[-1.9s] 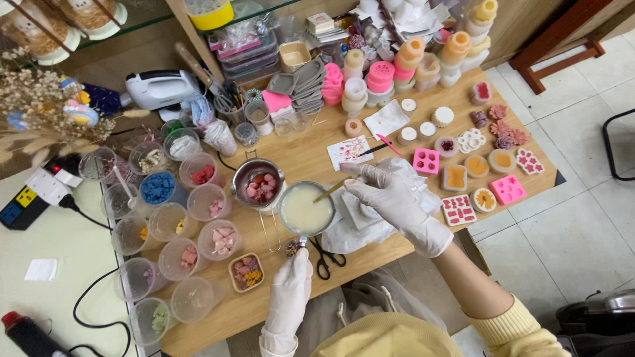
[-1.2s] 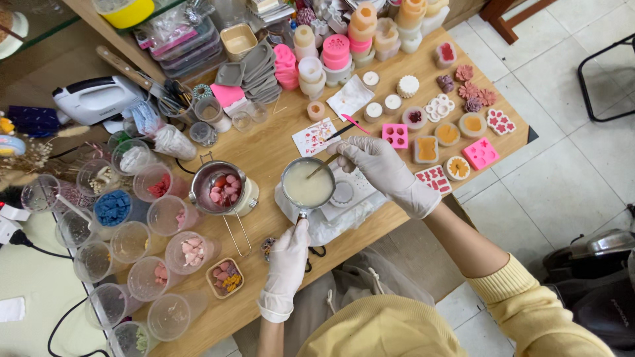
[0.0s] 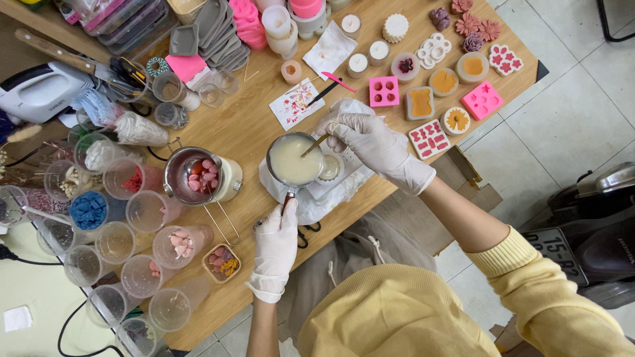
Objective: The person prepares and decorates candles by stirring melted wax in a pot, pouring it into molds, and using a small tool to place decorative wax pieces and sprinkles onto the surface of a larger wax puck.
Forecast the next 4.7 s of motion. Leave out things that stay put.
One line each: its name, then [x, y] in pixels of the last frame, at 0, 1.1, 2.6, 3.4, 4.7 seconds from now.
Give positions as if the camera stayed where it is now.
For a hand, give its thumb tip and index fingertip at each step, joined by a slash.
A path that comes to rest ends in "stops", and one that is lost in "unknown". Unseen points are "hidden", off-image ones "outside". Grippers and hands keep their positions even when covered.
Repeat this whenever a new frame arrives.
small saucepan with wooden handle: [296, 160] [296, 159] [300, 155] [225, 180] [124, 186]
metal stirring spoon: [316, 145] [317, 145] [332, 131] [236, 151] [120, 150]
left hand: [294, 206]/[296, 205] [293, 204]/[294, 209] [283, 199]/[286, 225] [201, 237]/[210, 268] [109, 254]/[128, 286]
right hand: [332, 126]/[321, 136] [334, 127]/[324, 133] [359, 101]/[336, 100] [402, 94]/[392, 97] [345, 67]/[346, 67]

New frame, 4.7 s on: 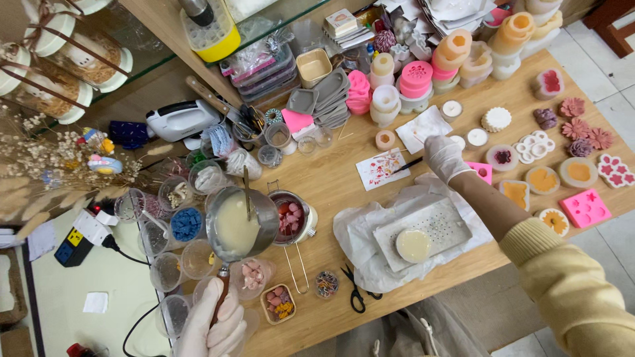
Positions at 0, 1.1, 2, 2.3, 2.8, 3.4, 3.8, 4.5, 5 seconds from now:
metal stirring spoon: [247, 192] [244, 193] [238, 197] [241, 201] [244, 202] [235, 206] [241, 205] [246, 206] [251, 210]
small pink spatula: hidden [275, 228] [265, 222] [264, 224] [244, 232] [281, 224] [276, 230] [257, 230] [284, 225]
left hand: [216, 280]/[223, 314] [235, 262]/[247, 287] [235, 263]/[248, 287] [234, 265]/[246, 287] [238, 265]/[250, 286] [233, 268]/[244, 290] [240, 267]/[252, 288] [245, 266]/[256, 289] [248, 267]/[257, 293]
right hand: [429, 148]/[429, 148] [281, 229]/[285, 236] [280, 231]/[276, 241] [283, 232]/[277, 242] [291, 235]/[264, 220] [299, 221]/[297, 223] [286, 231]/[282, 236] [280, 234]/[275, 240] [308, 234]/[307, 227]

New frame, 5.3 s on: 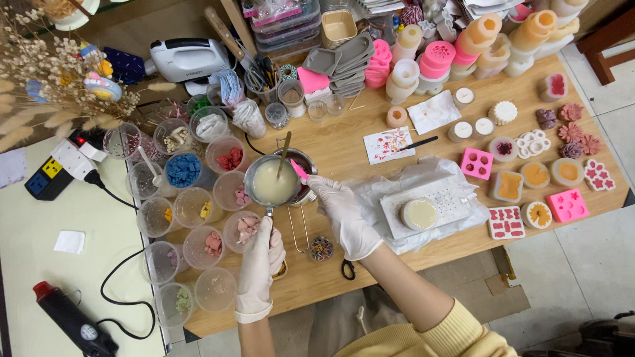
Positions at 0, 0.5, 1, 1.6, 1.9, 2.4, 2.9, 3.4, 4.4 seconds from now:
small saucepan with wooden handle: [273, 181] [267, 180] [262, 184] [250, 220] [273, 202] [294, 175] [290, 172] [299, 177] [299, 177]
metal stirring spoon: [284, 155] [277, 154] [272, 158] [254, 202] [280, 178] [301, 154] [296, 153] [305, 161] [305, 161]
small pink spatula: [300, 172] [298, 177] [321, 191] [307, 177] [351, 156] [374, 150] [366, 133] [363, 215] hidden
steel melting pot with pink wax pieces: [301, 175] [301, 175] [301, 175] [290, 171] [330, 138] [360, 141] [349, 128] [356, 129] [356, 129]
left hand: [264, 218]/[272, 244] [262, 218]/[269, 242] [259, 219]/[268, 244] [255, 257]/[269, 277] [280, 237]/[291, 258] [295, 202]/[312, 216] [290, 201]/[311, 212] [320, 233]/[296, 229] [321, 265]/[294, 257]
right hand: [311, 183]/[308, 183] [313, 183]/[310, 176] [333, 200]/[333, 192] [294, 200]/[306, 199] [330, 174]/[343, 181] [361, 156]/[360, 162] [364, 149]/[363, 153] [383, 229]/[374, 246] [419, 143]/[420, 143]

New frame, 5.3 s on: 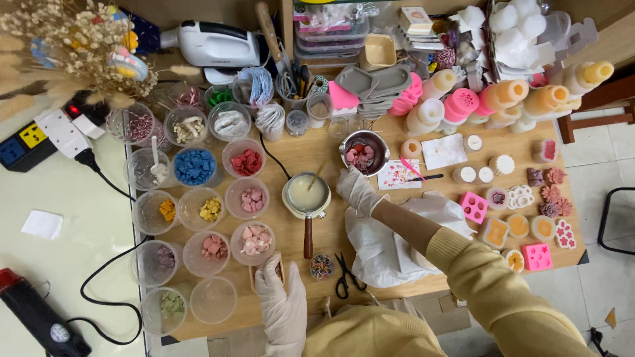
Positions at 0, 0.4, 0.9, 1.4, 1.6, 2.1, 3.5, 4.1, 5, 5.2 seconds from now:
small saucepan with wooden handle: [308, 192] [308, 192] [308, 192] [308, 194] [314, 192] [311, 189] [314, 189] [312, 189] [320, 192] [322, 192]
metal stirring spoon: [316, 178] [316, 178] [316, 178] [316, 178] [317, 180] [295, 176] [313, 189] [315, 195] [306, 204] [296, 211]
left hand: [294, 269]/[277, 255] [291, 265]/[272, 250] [288, 267]/[273, 251] [316, 236]/[302, 228] [316, 218]/[327, 221] [316, 211]/[324, 227] [319, 211]/[329, 226] [316, 217]/[331, 228] [339, 226]/[347, 231] [342, 226]/[349, 229]
right hand: [344, 182]/[348, 183] [347, 181]/[349, 181] [357, 172]/[361, 170] [335, 193]/[340, 181] [331, 164]/[336, 154] [326, 169]/[317, 168] [349, 181]/[347, 181] [345, 186]/[342, 188] [331, 199]/[334, 198] [327, 205]/[327, 206]

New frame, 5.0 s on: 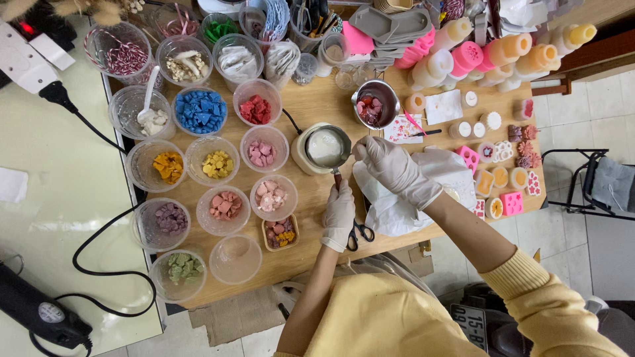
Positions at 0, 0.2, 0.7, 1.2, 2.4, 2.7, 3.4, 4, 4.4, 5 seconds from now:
metal stirring spoon: [349, 154] [342, 161] [344, 163] [342, 161] [342, 178] [342, 160] [335, 130] [346, 131] [346, 131] [357, 135]
right hand: [361, 150]/[362, 149] [359, 156]/[357, 158] [369, 165]/[368, 165] [353, 161]/[356, 162] [344, 208]/[346, 200] [349, 176]/[351, 172] [350, 118]/[347, 117] [365, 123]/[362, 124] [359, 128]/[355, 128] [386, 106]/[378, 119]

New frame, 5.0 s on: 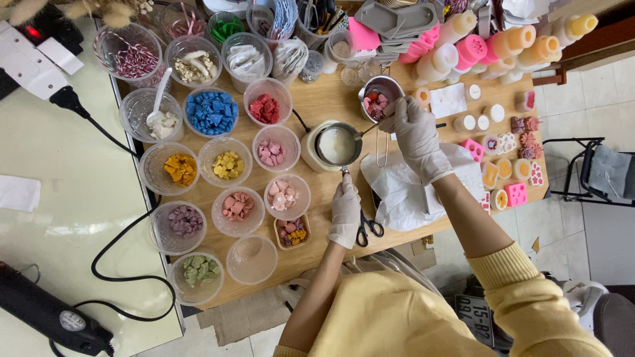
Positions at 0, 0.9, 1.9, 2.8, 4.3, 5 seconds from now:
metal stirring spoon: [369, 130] [350, 121] [326, 147] [322, 146] [353, 148] [349, 145]
right hand: [399, 100]/[390, 113] [360, 94]/[360, 103] [331, 151]/[328, 143] [338, 152]/[333, 142] [370, 137]/[366, 138] [374, 138]/[367, 142]

